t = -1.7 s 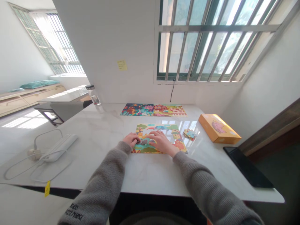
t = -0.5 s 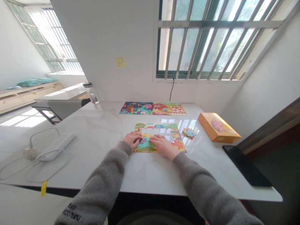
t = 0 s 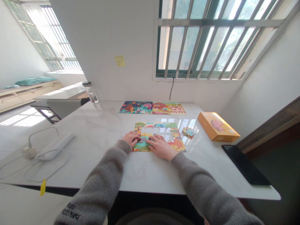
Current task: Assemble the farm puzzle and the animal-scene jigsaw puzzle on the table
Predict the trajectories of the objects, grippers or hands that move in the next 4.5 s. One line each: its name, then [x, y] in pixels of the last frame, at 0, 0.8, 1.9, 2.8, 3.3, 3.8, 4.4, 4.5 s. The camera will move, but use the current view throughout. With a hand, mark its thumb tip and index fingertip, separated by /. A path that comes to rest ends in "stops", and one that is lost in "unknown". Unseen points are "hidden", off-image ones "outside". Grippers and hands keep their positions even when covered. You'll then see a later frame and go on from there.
blue elephant puzzle piece: [189, 131] [187, 130] [161, 141] [159, 146] [159, 147] [159, 146] [159, 143] [158, 142]
left hand: [137, 140]/[141, 140] [139, 139]/[142, 138] [151, 148]/[152, 135] [154, 151]/[157, 140] [152, 147]/[156, 143] [155, 152]/[158, 141] [153, 145]/[154, 138] [154, 149]/[155, 137]
right hand: [149, 147]/[145, 142] [184, 132]/[183, 129] [164, 146]/[161, 137] [160, 143]/[156, 138] [161, 141]/[160, 138] [162, 140]/[161, 141] [161, 145]/[157, 136] [161, 145]/[157, 136]

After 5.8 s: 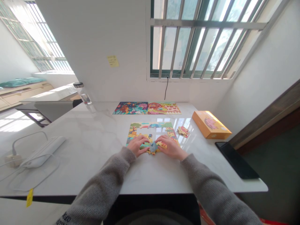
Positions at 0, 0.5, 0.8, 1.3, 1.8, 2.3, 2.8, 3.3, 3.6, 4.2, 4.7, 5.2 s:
blue elephant puzzle piece: [153, 148] [152, 151] [152, 151] [153, 148] [158, 134] [146, 130] [146, 130] [147, 131] [147, 130] [151, 130] [151, 130] [153, 134]
left hand: [148, 147]/[149, 143] [147, 148]/[148, 147] [149, 157]/[152, 142] [150, 154]/[153, 144] [146, 147]/[148, 142] [145, 146]/[147, 144] [145, 146]/[147, 144] [145, 146]/[147, 143] [142, 143]/[145, 136] [145, 138]/[146, 133] [146, 137]/[148, 133] [147, 140]/[150, 139]
right hand: [159, 147]/[155, 144] [153, 159]/[153, 149] [156, 157]/[152, 147] [157, 155]/[153, 147] [161, 139]/[157, 134] [150, 133]/[147, 130] [150, 133]/[147, 131] [155, 131]/[150, 130] [157, 136]/[151, 134] [157, 136]/[151, 134] [155, 136]/[151, 133] [158, 137]/[155, 139]

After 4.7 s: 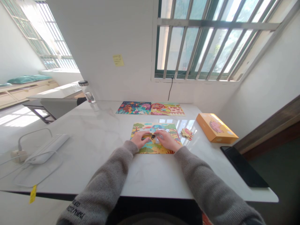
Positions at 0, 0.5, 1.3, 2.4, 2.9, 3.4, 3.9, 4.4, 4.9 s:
blue elephant puzzle piece: [154, 131] [156, 135] [157, 136] [165, 133] stops
left hand: [149, 138]/[151, 133] [150, 141]/[153, 140] [138, 135]/[139, 136] [140, 137]/[141, 135] [160, 139]/[162, 136] [163, 141]/[164, 136] stops
right hand: [158, 137]/[154, 134] [161, 139]/[158, 141] [161, 140]/[158, 133] [171, 134]/[167, 131] [174, 136]/[170, 134] [174, 137]/[170, 135] [173, 137]/[170, 135] stops

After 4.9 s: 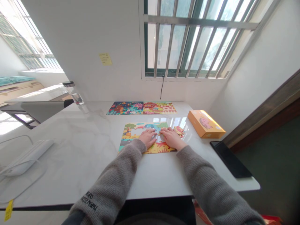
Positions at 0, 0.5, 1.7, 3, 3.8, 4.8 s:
orange lion puzzle piece: [179, 131] [178, 129] [158, 134] [162, 136] [159, 136] [161, 139]
right hand: [165, 135]/[160, 133] [176, 130]/[175, 127] [160, 140]/[158, 131] [162, 133]/[163, 132] [160, 134]/[161, 131] [167, 137]/[163, 139]

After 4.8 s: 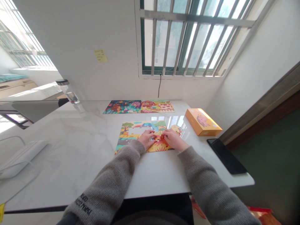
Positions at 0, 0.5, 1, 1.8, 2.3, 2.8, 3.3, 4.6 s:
yellow animal puzzle piece: [177, 129] [177, 129] [177, 129] [175, 129] [175, 129] [166, 132] [156, 140] [159, 133]
left hand: [155, 141]/[157, 138] [156, 143]/[158, 140] [152, 140]/[154, 138] [153, 142]/[155, 139] [153, 142]/[155, 139] [153, 141]/[155, 133] [155, 146]/[155, 136] [154, 137]/[156, 127]
right hand: [165, 135]/[161, 138] [164, 139]/[161, 140] [161, 139]/[157, 134] [176, 131]/[174, 126] [178, 132]/[176, 132] [168, 136]/[170, 131] [158, 145]/[157, 138] [160, 134]/[162, 135]

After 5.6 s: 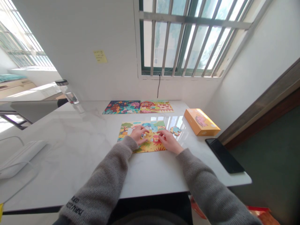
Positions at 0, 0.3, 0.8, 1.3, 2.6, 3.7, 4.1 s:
yellow animal puzzle piece: [150, 135] [155, 136] [157, 136] [155, 137] [148, 139] stops
left hand: [147, 139]/[149, 133] [153, 142]/[153, 135] [153, 142]/[153, 136] [153, 143]/[155, 136] [147, 141]/[147, 137] [141, 138]/[145, 140] [142, 139]/[145, 140]
right hand: [160, 136]/[156, 134] [158, 135]/[156, 131] [158, 136]/[157, 131] [160, 134]/[158, 133] [157, 142]/[151, 141] [154, 145]/[150, 142] [172, 132]/[171, 128]

